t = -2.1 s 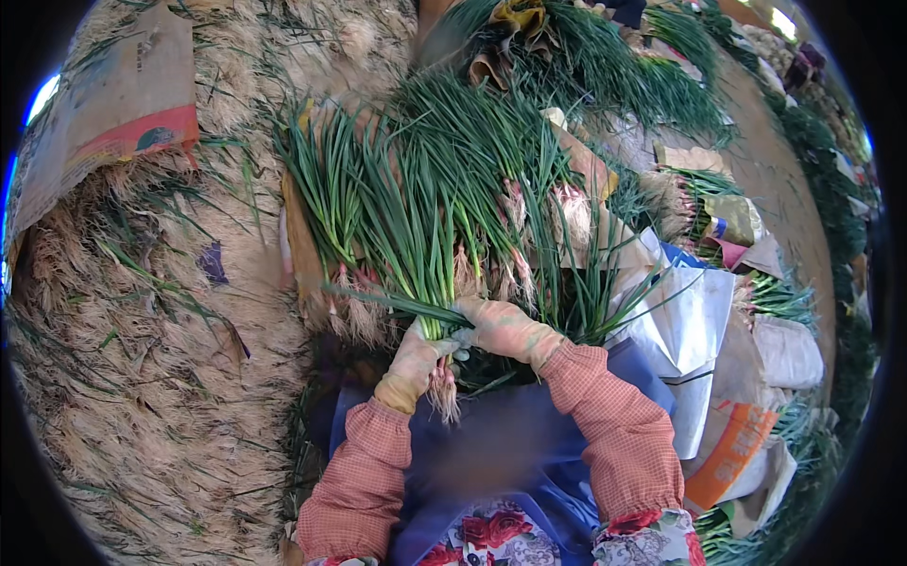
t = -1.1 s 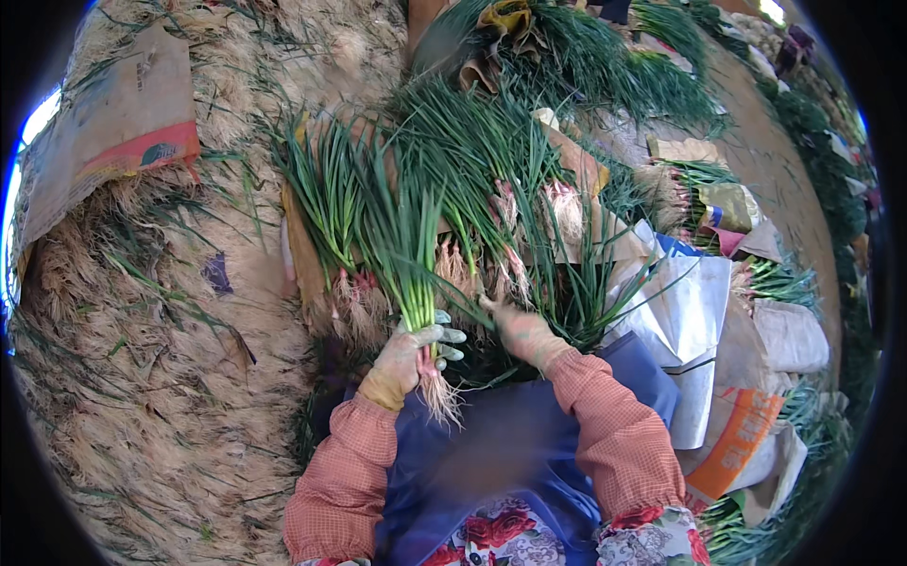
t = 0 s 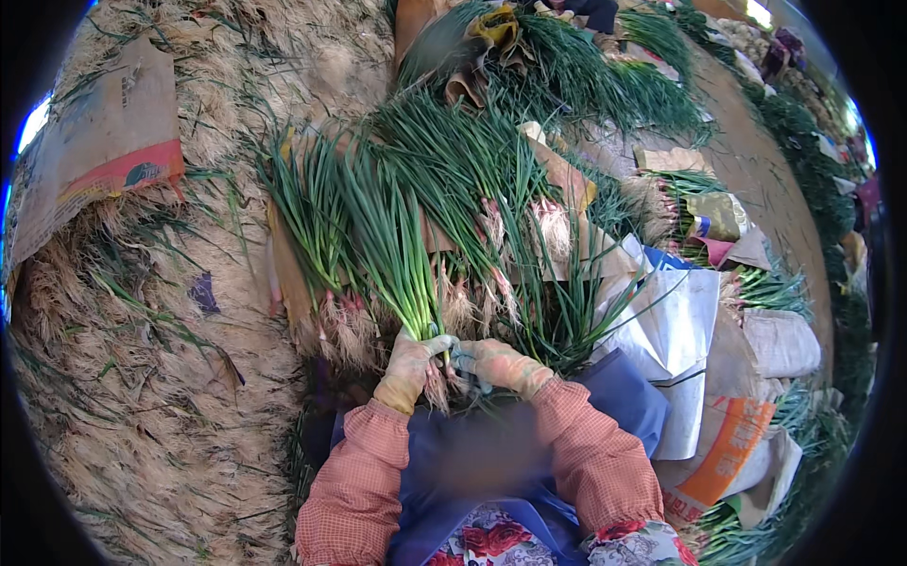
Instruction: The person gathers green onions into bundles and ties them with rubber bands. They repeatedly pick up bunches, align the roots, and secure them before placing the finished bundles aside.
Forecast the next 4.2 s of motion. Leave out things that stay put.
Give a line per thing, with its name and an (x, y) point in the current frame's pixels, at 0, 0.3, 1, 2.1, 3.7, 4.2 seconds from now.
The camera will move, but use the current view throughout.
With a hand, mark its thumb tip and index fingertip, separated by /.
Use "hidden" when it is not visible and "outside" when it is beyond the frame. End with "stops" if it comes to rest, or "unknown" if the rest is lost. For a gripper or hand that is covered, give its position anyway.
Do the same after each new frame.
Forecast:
bunch of trimmed green onions: (401, 272) (394, 272) (409, 279) (404, 270) (395, 272) (380, 248)
left hand: (447, 344)/(440, 327) (432, 334)/(431, 322) (453, 346)/(454, 332) (454, 333)/(450, 321) (440, 346)/(449, 338) (435, 305)/(437, 289)
right hand: (452, 367)/(452, 359) (467, 322)/(466, 315) (453, 319)/(447, 322) (470, 302)/(463, 306) (485, 379)/(495, 361) (545, 228)/(536, 203)

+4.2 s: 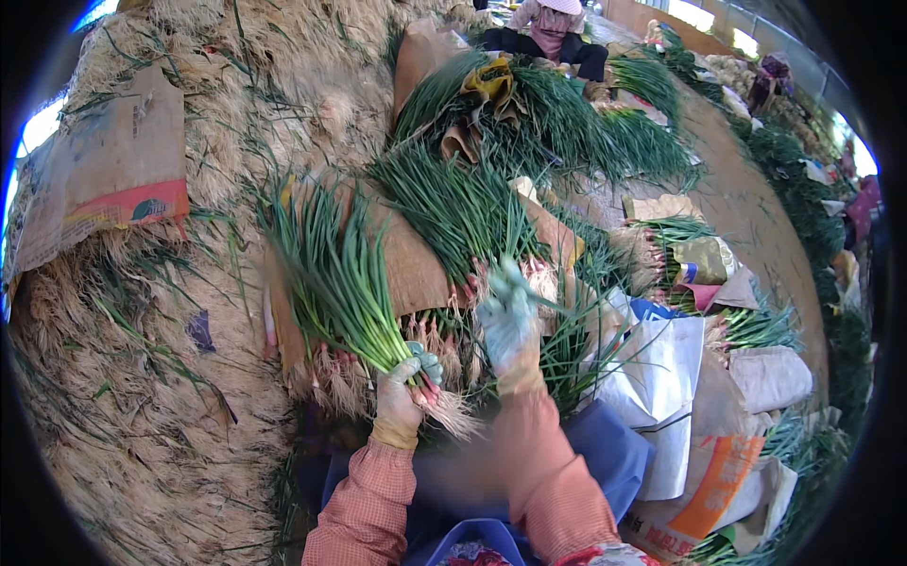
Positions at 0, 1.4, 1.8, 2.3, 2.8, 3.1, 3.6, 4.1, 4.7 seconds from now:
bunch of trimmed green onions: (363, 308) (380, 320) (373, 346) (383, 355) (378, 355) (367, 351) (378, 345) (376, 353) (365, 365)
left hand: (415, 363)/(417, 348) (427, 383)/(426, 369) (405, 417)/(419, 409) (433, 424)/(430, 416) (434, 408)/(435, 399) (431, 412)/(431, 402) (439, 410)/(441, 403) (432, 419)/(429, 419) (423, 433)/(428, 429)
right hand: (518, 291)/(510, 266) (439, 426)/(441, 417) (426, 386)/(428, 405) (448, 371)/(431, 375) (455, 394)/(460, 387) (463, 403)/(479, 389) (449, 395)/(461, 379) (432, 386)/(429, 383) (465, 343)/(444, 343)

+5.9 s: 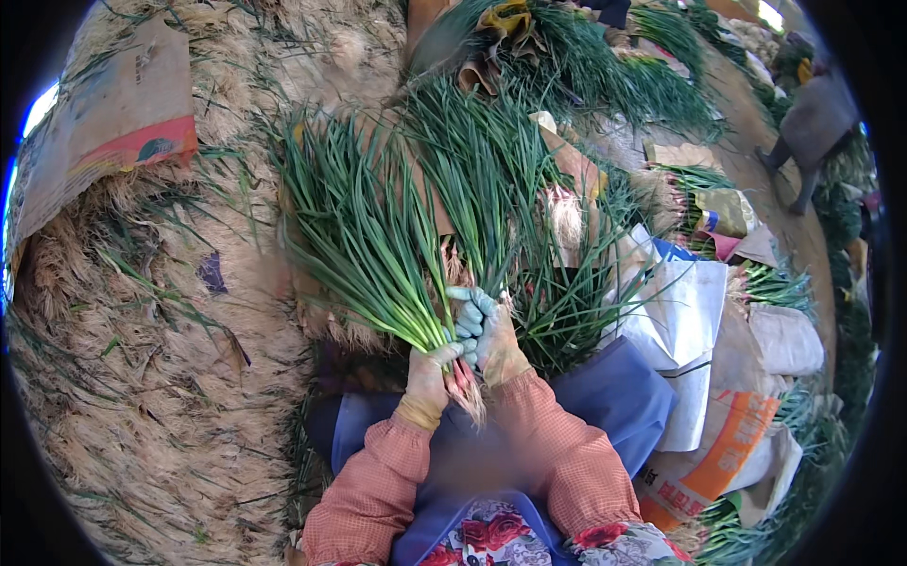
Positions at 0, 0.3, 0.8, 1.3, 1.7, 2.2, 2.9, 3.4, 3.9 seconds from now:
left hand: (458, 345)/(460, 334) (472, 349)/(470, 342) (473, 346)/(474, 339) (462, 347)/(468, 338) (468, 352)/(471, 339) (450, 335)/(445, 312) (459, 341)/(460, 312) (454, 351)/(450, 323) (461, 345)/(461, 317)
right hand: (476, 284)/(453, 290) (460, 297)/(468, 281) (541, 266)/(523, 255) (463, 380)/(462, 376) (469, 302)/(460, 306) (517, 252)/(514, 255) (482, 296)/(470, 307) (524, 273)/(503, 273) (518, 293)/(509, 293)

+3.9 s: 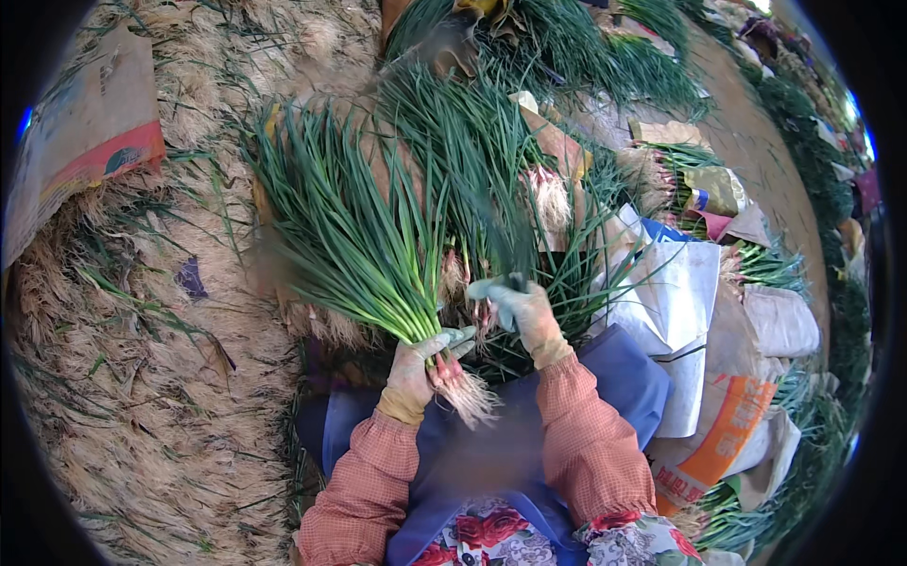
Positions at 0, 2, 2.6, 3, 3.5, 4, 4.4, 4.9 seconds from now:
bunch of trimmed green onions: (378, 272) (377, 285) (379, 283) (356, 259) (379, 259) (376, 265) (374, 268) (322, 254)
left hand: (443, 339)/(442, 309) (433, 359)/(449, 355) (437, 357)/(448, 341) (419, 326)/(424, 315) (454, 329)/(462, 324) (452, 335)/(457, 328) (447, 335)/(454, 328) (395, 317)/(399, 294)
right hand: (499, 282)/(490, 282) (453, 325)/(441, 329) (551, 263)/(549, 267) (489, 305)/(508, 302) (459, 299)/(458, 297) (460, 297)/(456, 292) (483, 272)/(460, 268) (473, 209)/(477, 198)

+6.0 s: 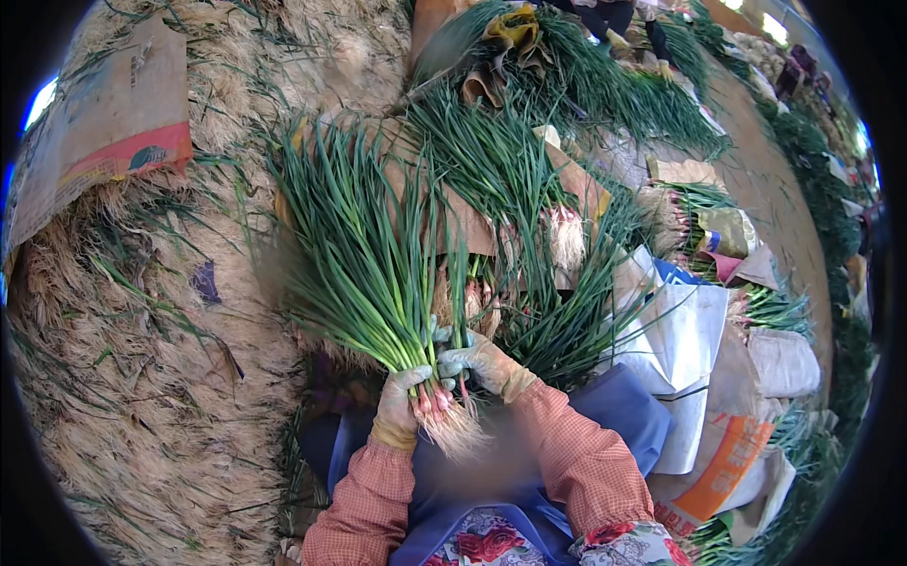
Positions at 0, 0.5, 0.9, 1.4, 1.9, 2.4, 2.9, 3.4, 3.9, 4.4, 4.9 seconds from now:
bunch of trimmed green onions: (377, 297) (380, 296) (379, 295) (382, 298) (379, 303) (390, 293) (301, 275) (331, 266) (326, 258) (367, 272) (367, 289)
loose bunch of green onions with pale roots: (524, 181) (524, 181) (524, 181) (524, 181) (524, 181) (524, 181) (512, 171) (475, 162) (494, 183) stops
left hand: (417, 372)/(440, 362) (422, 373)/(445, 354) (445, 365)/(461, 361) (443, 367)/(462, 361) (438, 369)/(451, 366) (438, 377)/(450, 349) (360, 361)/(382, 338) (390, 322)/(409, 302) (393, 305)/(407, 301) (427, 327)/(444, 326) (443, 350)/(448, 344)
right hand: (442, 358)/(432, 341) (449, 343)/(447, 331) (449, 337)/(448, 339) (453, 333)/(445, 322) (473, 329)/(461, 334) (512, 345)/(511, 330) (539, 209)/(554, 192) (503, 295)/(473, 271) (504, 253)/(514, 250) (473, 353)/(464, 340) (436, 312)/(446, 299)

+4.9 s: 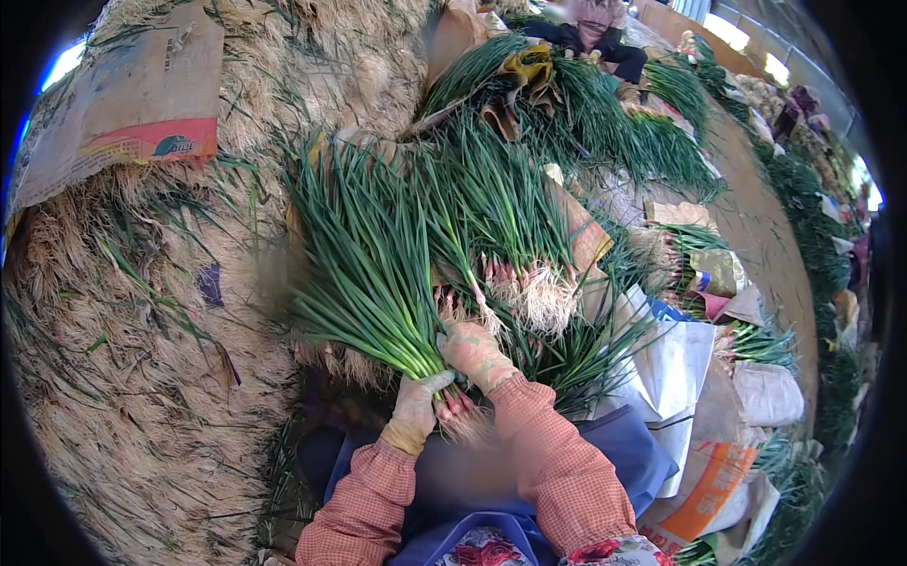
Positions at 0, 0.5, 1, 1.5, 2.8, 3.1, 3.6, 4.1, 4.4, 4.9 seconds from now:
bunch of trimmed green onions: (377, 308) (374, 311) (385, 304) (366, 309) (378, 316) (378, 316) (354, 303) (365, 300) (380, 290) (373, 313)
left hand: (447, 372)/(451, 367) (436, 380)/(449, 364) (443, 361)/(455, 356) (428, 373)/(442, 371) (431, 378)/(448, 378) (441, 379)/(453, 379) (409, 368)/(420, 362) (417, 355)/(442, 347) (435, 347)/(458, 349) (431, 375)/(440, 375)
right hand: (440, 336)/(449, 324) (505, 265)/(494, 263) (456, 320)/(458, 319) (466, 307)/(457, 321) (446, 333)/(443, 336) (487, 307)/(468, 306) (515, 292)/(517, 277) (478, 349)/(485, 331) (481, 379)/(483, 366) (448, 339)/(458, 311)

